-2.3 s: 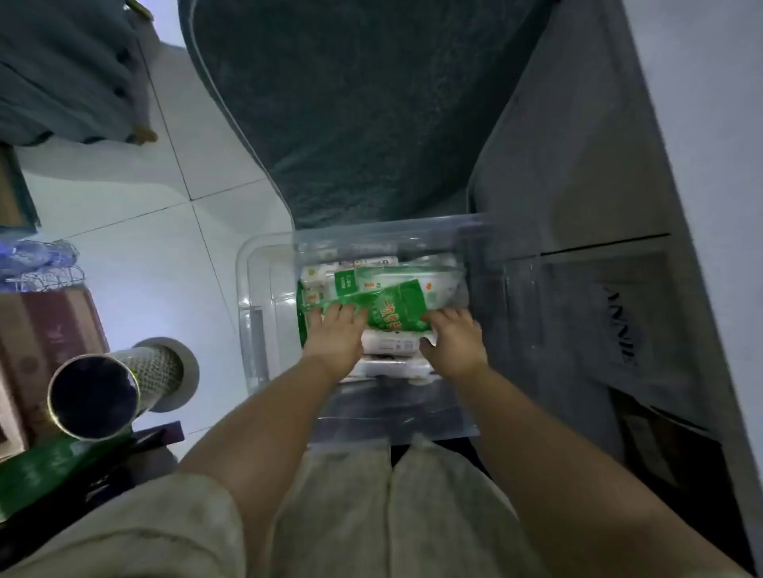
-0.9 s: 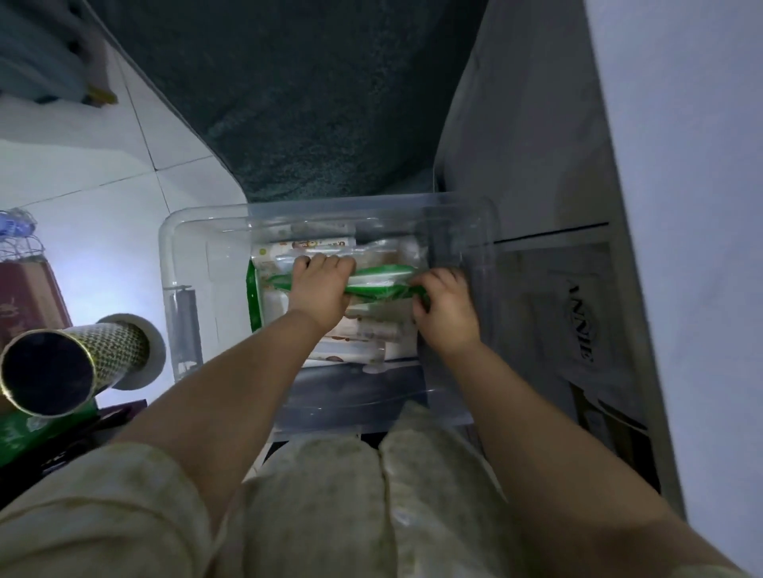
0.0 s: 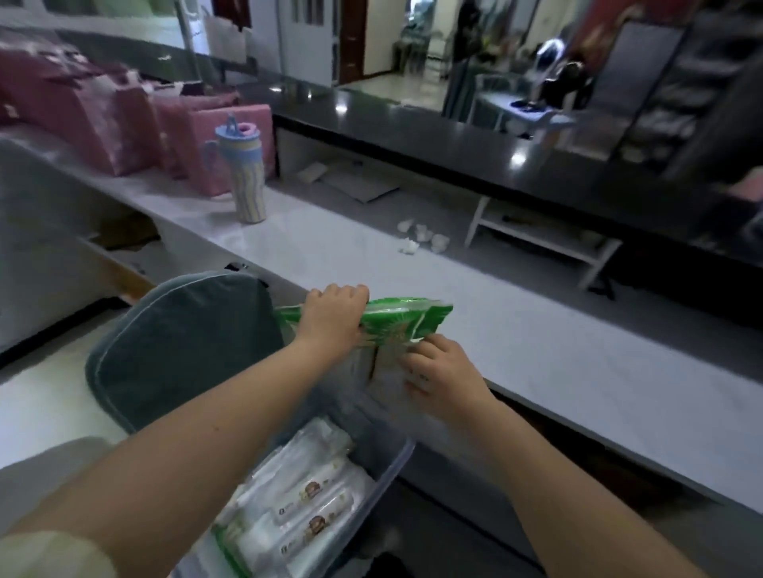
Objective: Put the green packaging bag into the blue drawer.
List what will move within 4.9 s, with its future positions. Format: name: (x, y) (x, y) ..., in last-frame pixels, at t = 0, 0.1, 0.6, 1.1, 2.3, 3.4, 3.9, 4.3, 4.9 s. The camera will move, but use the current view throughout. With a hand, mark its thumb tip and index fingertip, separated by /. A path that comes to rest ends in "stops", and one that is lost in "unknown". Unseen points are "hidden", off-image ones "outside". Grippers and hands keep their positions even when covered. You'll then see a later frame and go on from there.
green packaging bag: (372, 319) (434, 323) outside outside outside outside outside outside outside
left hand: (354, 322)/(358, 297) (413, 320)/(418, 297) outside outside outside outside outside outside outside
right hand: (410, 381)/(406, 378) (473, 394)/(462, 375) outside outside outside outside outside outside outside

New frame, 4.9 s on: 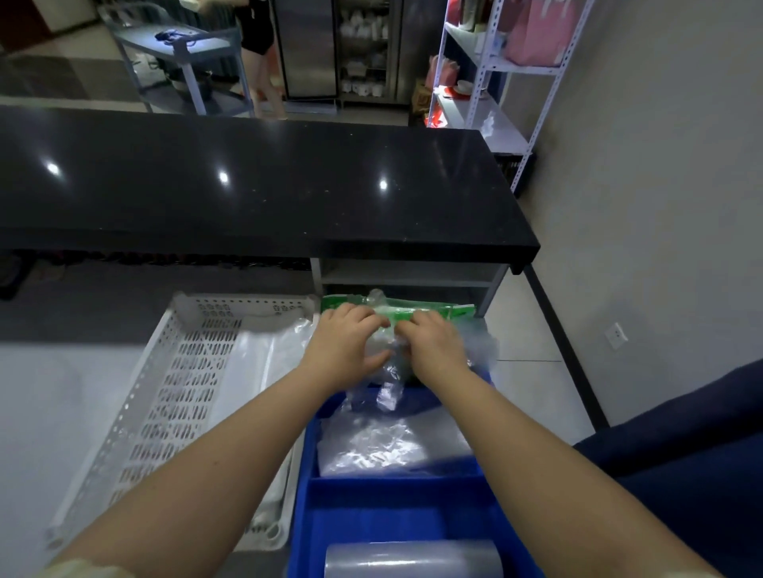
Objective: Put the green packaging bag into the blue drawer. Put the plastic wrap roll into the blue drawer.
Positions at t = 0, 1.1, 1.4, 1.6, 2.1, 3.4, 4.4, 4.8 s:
left hand: (387, 349)/(385, 324) (375, 357)/(377, 358) (355, 334)/(355, 318) (275, 336)/(275, 316) outside outside outside outside
right hand: (406, 343)/(403, 334) (415, 352)/(410, 360) (383, 326)/(371, 317) (311, 331)/(302, 321) outside outside outside outside

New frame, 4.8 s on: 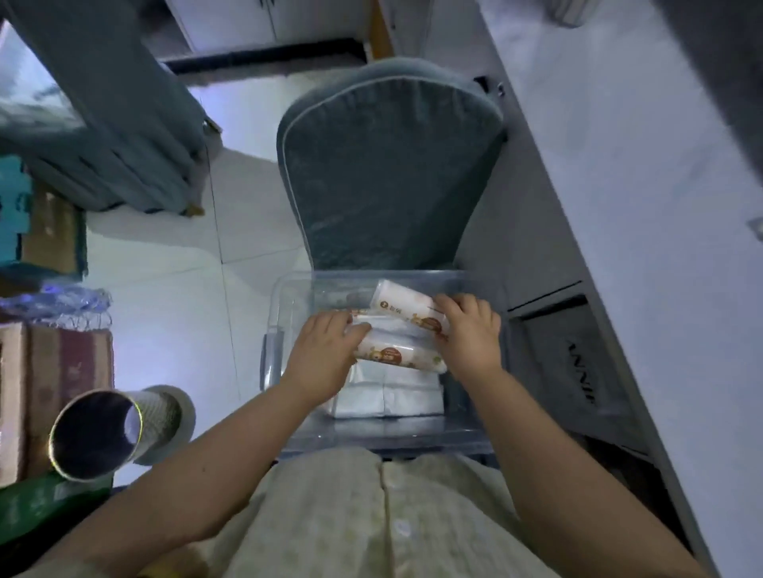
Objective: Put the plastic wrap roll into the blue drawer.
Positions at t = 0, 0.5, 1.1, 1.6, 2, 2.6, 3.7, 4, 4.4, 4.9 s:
labeled plastic wrap roll: (420, 310) (550, 485) outside hidden hidden hidden hidden hidden hidden hidden
labeled plastic wrap roll: (389, 352) (469, 457) outside hidden hidden hidden hidden hidden hidden hidden
left hand: (345, 365)/(362, 333) (409, 425)/(450, 410) outside unknown
right hand: (441, 333)/(436, 297) (558, 538)/(592, 494) outside unknown

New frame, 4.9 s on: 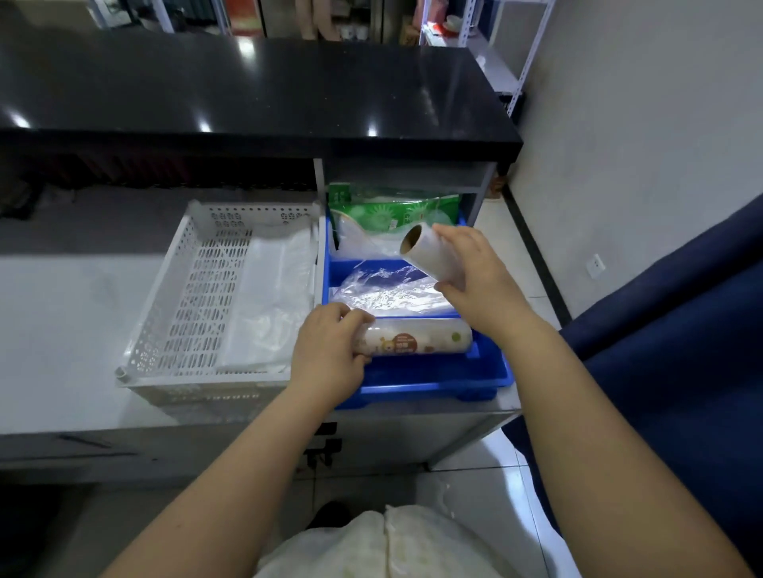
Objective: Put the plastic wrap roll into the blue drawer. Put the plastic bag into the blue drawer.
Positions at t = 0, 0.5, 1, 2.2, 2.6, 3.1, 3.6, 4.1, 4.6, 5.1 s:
labeled plastic wrap roll: (408, 337) (417, 367) (406, 381) stops
plain plastic wrap roll: (453, 268) (450, 296) (415, 349) hidden hidden hidden hidden hidden hidden hidden
left hand: (364, 356)/(366, 319) (385, 369)/(381, 330) (311, 322)/(308, 293) outside outside outside outside outside outside outside
right hand: (438, 284)/(436, 224) (431, 302)/(415, 252) (395, 361)/(354, 319) outside outside outside outside outside outside outside

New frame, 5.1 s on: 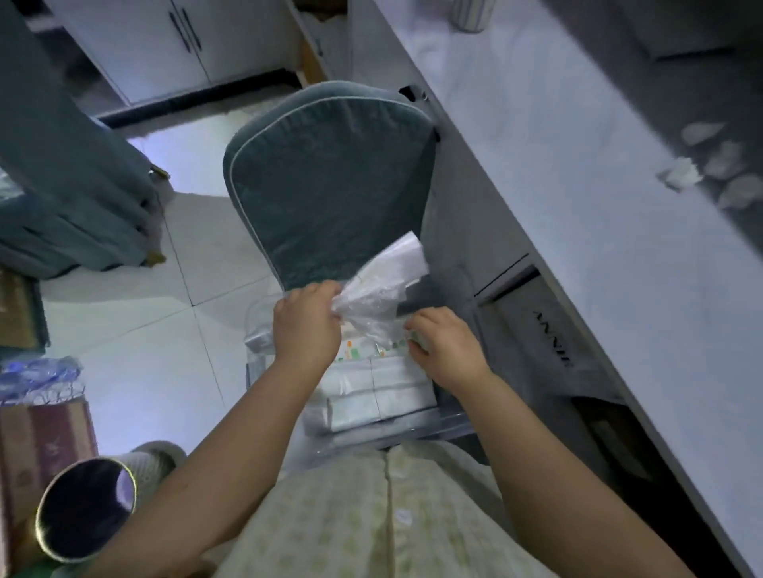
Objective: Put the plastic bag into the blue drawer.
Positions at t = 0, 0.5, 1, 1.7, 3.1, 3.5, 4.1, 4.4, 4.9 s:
bundle of clear plastic bags: (355, 300) (450, 395) outside outside hidden outside hidden hidden outside
left hand: (329, 313)/(341, 292) (417, 391)/(444, 379) outside outside unknown
right hand: (414, 344)/(410, 329) (494, 516)/(508, 482) outside outside outside outside outside unknown

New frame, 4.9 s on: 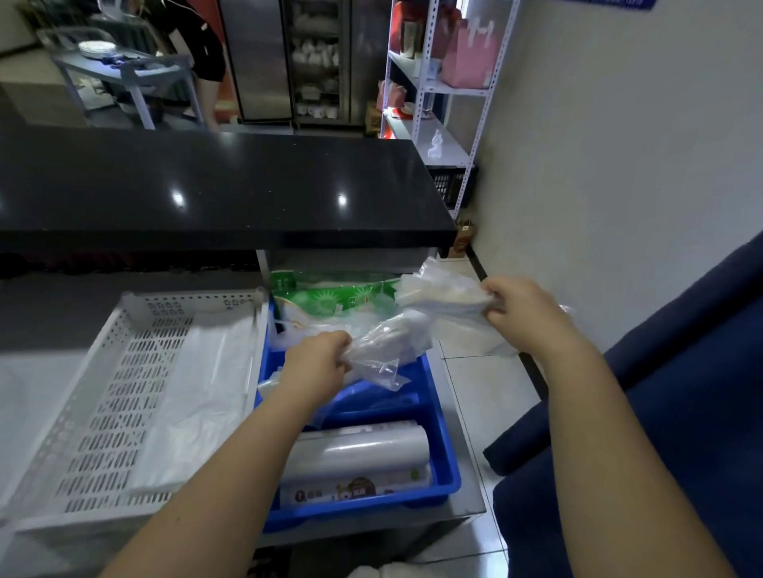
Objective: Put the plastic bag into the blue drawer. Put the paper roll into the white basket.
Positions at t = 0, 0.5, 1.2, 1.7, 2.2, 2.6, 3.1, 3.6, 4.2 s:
bundle of clear plastic bags: (364, 352) (358, 381) (357, 381) (356, 384) hidden hidden hidden hidden hidden
stack of clear plastic bags: (475, 307) (448, 316) (422, 321) (407, 322) (328, 378) (341, 385) (331, 375) (331, 391) hidden
left hand: (344, 361)/(350, 352) (338, 378)/(347, 374) (333, 371)/(339, 366) (338, 379)/(348, 363) (265, 343)/(264, 328) (327, 387)/(330, 375) (314, 365)/(317, 344) (74, 458)/(71, 433) outside
right hand: (491, 307)/(480, 300) (455, 319)/(449, 316) (434, 330)/(431, 322) (420, 333)/(417, 325) (354, 370)/(342, 369) (356, 390)/(350, 364) (338, 372)/(330, 353) (143, 436)/(124, 421) outside

